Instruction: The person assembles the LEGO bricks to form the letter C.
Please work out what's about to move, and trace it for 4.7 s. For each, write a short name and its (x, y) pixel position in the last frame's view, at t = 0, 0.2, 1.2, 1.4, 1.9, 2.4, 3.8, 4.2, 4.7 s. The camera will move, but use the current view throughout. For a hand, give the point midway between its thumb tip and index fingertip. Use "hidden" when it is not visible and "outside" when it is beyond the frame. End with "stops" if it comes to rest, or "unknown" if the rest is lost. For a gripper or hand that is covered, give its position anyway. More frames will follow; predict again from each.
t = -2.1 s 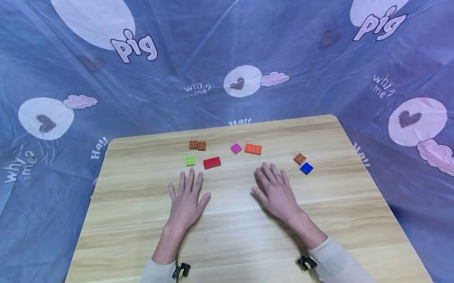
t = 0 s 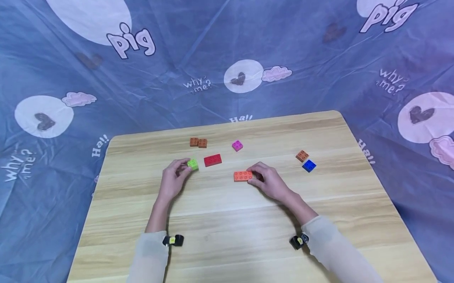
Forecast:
long orange LEGO brick: (243, 176) (239, 182) stops
lime green square LEGO brick: (193, 164) (208, 172) (228, 185) stops
blue square LEGO brick: (309, 166) (309, 166) (309, 166) (309, 166) (309, 166) (309, 166) (309, 166) (309, 165) (298, 169)
left hand: (195, 165) (210, 174) (232, 186) stops
right hand: (251, 177) (248, 184) (245, 187) (245, 187) (245, 187) (245, 187) (317, 163) (313, 163) (299, 169)

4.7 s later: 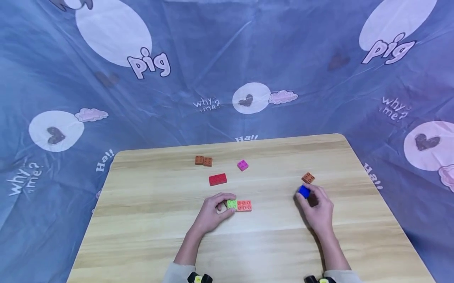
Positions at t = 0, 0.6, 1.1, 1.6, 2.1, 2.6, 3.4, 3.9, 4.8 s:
blue square LEGO brick: (304, 192) (258, 204) (253, 203) stops
left hand: (240, 207) (240, 206) (240, 206) (240, 207) (240, 207) (240, 208) (239, 206) (200, 172) (200, 162)
right hand: (306, 192) (258, 207) (253, 205) stops

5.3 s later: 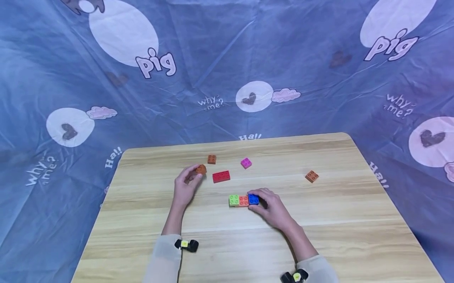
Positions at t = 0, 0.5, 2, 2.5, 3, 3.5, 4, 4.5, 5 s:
brown square LEGO brick: (201, 170) (232, 194) (233, 199) stops
brown square LEGO brick: (212, 159) (212, 159) (212, 159) (212, 159) (212, 159) (212, 159) (212, 159) (212, 160) (230, 188)
left hand: (205, 172) (236, 195) (242, 201) (242, 201) (239, 197) (211, 158) (216, 159) (217, 162) (236, 190)

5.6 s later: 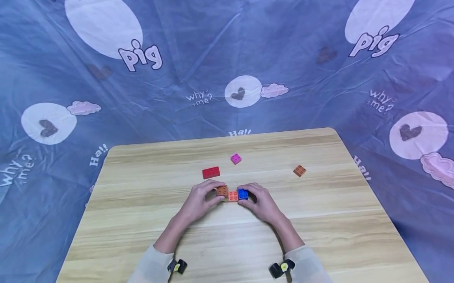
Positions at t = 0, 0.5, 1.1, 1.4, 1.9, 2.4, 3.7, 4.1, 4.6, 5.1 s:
blue square LEGO brick: (243, 194) (243, 194) (243, 194) (243, 194) (242, 193) (243, 194) (258, 195) stops
brown square LEGO brick: (222, 191) (223, 191) (223, 191) (223, 191) (222, 190) (223, 190) (239, 192) stops
pink square LEGO brick: (236, 159) (236, 159) (236, 159) (236, 159) (236, 159) (236, 159) (236, 159) (237, 159) (236, 166) (237, 179)
left hand: (229, 193) (229, 193) (230, 193) (230, 193) (230, 193) (232, 191) (242, 163) (244, 158) (244, 165) (245, 179)
right hand: (242, 197) (242, 197) (242, 196) (242, 196) (241, 196) (241, 196) (257, 199) stops

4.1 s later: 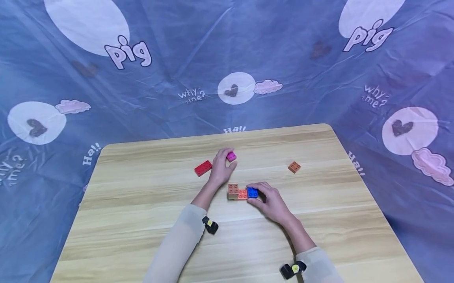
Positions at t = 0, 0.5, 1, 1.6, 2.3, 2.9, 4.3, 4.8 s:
pink square LEGO brick: (231, 156) (230, 163) (231, 178) (233, 187) stops
left hand: (239, 156) (239, 163) (238, 178) (241, 188) (241, 189) (242, 190) (212, 167) (203, 170)

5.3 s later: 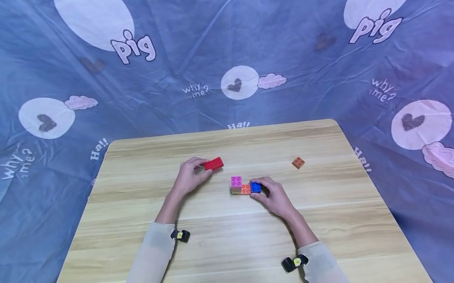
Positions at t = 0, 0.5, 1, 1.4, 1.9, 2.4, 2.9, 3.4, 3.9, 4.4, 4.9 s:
long red LEGO brick: (214, 164) (237, 173) (244, 179) (244, 179) (245, 180) stops
left hand: (214, 167) (237, 175) (245, 181) stops

